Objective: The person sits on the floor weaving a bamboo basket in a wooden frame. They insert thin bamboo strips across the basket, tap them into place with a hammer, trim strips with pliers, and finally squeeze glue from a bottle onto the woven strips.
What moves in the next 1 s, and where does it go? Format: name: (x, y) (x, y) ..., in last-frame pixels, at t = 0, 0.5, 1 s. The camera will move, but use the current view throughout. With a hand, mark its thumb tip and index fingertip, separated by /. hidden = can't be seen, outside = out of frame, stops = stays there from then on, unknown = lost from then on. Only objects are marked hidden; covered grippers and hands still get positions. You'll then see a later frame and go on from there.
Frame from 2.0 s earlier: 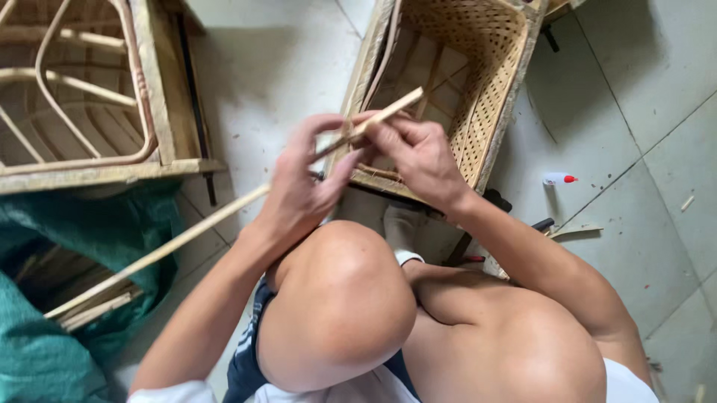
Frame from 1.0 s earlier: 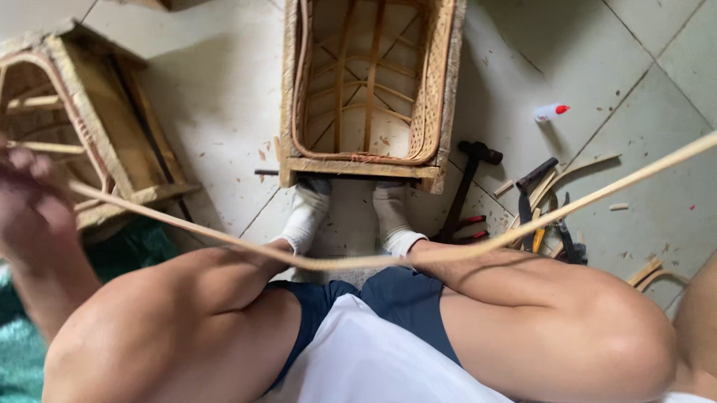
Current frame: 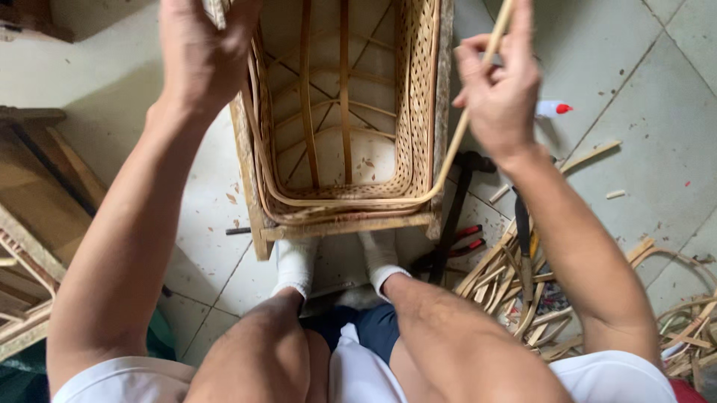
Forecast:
long thin bamboo strip: (358, 206) (349, 217) (348, 217)
woven basket in wooden frame: (345, 106) (346, 117) (340, 129)
right hand: (475, 47)/outside (408, 50)/outside (423, 63)/(437, 23)

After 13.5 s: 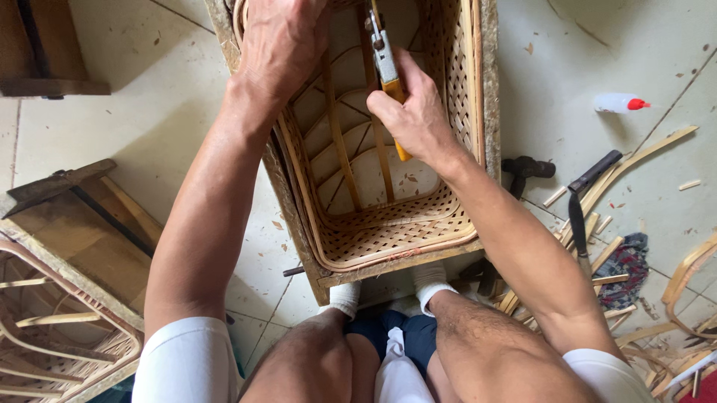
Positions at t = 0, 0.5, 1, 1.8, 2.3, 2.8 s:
pruning shears with orange and black handles: (385, 67) (378, 70) (566, 53) stops
right hand: (367, 95)/(370, 62) (355, 87)/(364, 75) (526, 63)/(574, 36) outside outside outside

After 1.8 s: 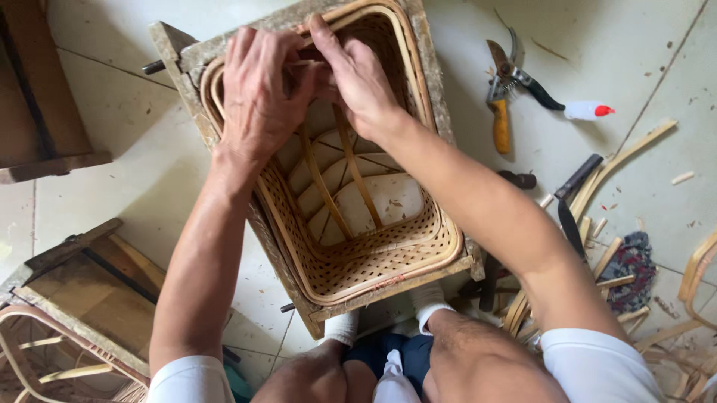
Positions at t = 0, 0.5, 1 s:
left hand: (309, 62)/(299, 39) (312, 76)/(310, 61) (307, 81)/(309, 71)
right hand: (307, 16)/(318, 49) (311, 25)/(312, 35) (310, 24)/(312, 41)

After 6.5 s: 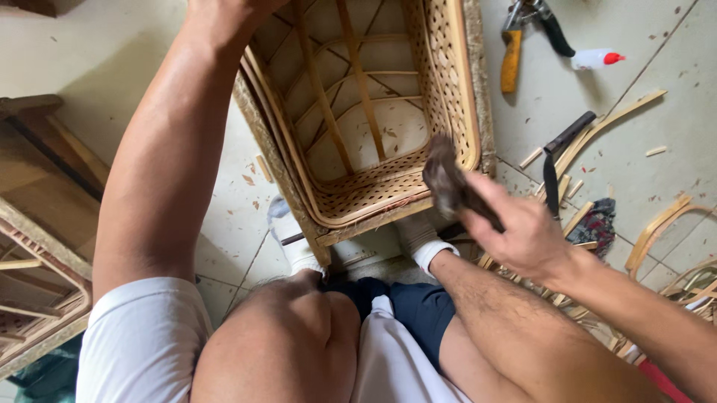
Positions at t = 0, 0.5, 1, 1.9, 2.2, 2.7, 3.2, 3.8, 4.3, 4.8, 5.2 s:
woven basket in wooden frame: hidden hidden (340, 72) (341, 78) (340, 81) (330, 81) (333, 74) (341, 81) (350, 83) (345, 84) (341, 79)
dark hammer: (465, 196) (456, 225) (525, 187) outside (493, 3) (537, 155) (493, 182) (498, 175) (504, 167) stops
right hand: (467, 221)/(467, 181) (473, 241)/(471, 207) (518, 195)/(516, 186) outside outside (534, 146)/(536, 128) (485, 193)/(493, 183) (268, 61)/(264, 57) outside outside outside

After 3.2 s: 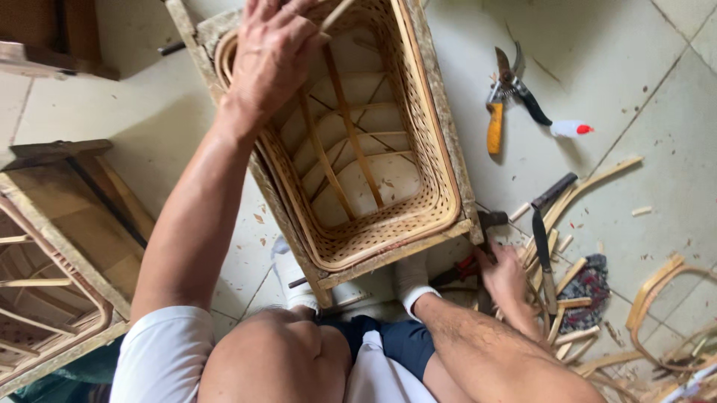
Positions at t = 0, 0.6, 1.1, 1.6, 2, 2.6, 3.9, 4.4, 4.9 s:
long thin bamboo strip: (392, 243) (387, 242) (376, 245) (385, 250) (387, 247) (379, 255) (383, 252) (378, 246) (375, 246)
woven basket in wooden frame: (342, 134) (348, 139) (355, 142) (351, 142) (347, 139) (335, 145) (341, 141) (342, 137) (337, 137)
pruning shears with orange and black handles: (505, 93) (505, 93) (505, 93) (505, 93) (505, 93) (505, 93) (376, 102) (345, 96) (343, 91)
left hand: (318, 36)/(313, 40) (316, 49)/(318, 48) (323, 52)/(326, 47) (325, 51)/(315, 48) (320, 48)/(309, 46) (307, 63)/(298, 53) (300, 40)/(306, 26) (309, 41)/(313, 23) (310, 39)/(312, 23)
right hand: (480, 243)/(488, 234) (288, 124)/(285, 119) (217, 49)/outside (380, 40)/outside (369, 25)/outside (309, 8)/(308, 23) (360, 144)/(360, 125) (336, 141)/(343, 112) (337, 140)/(348, 81)

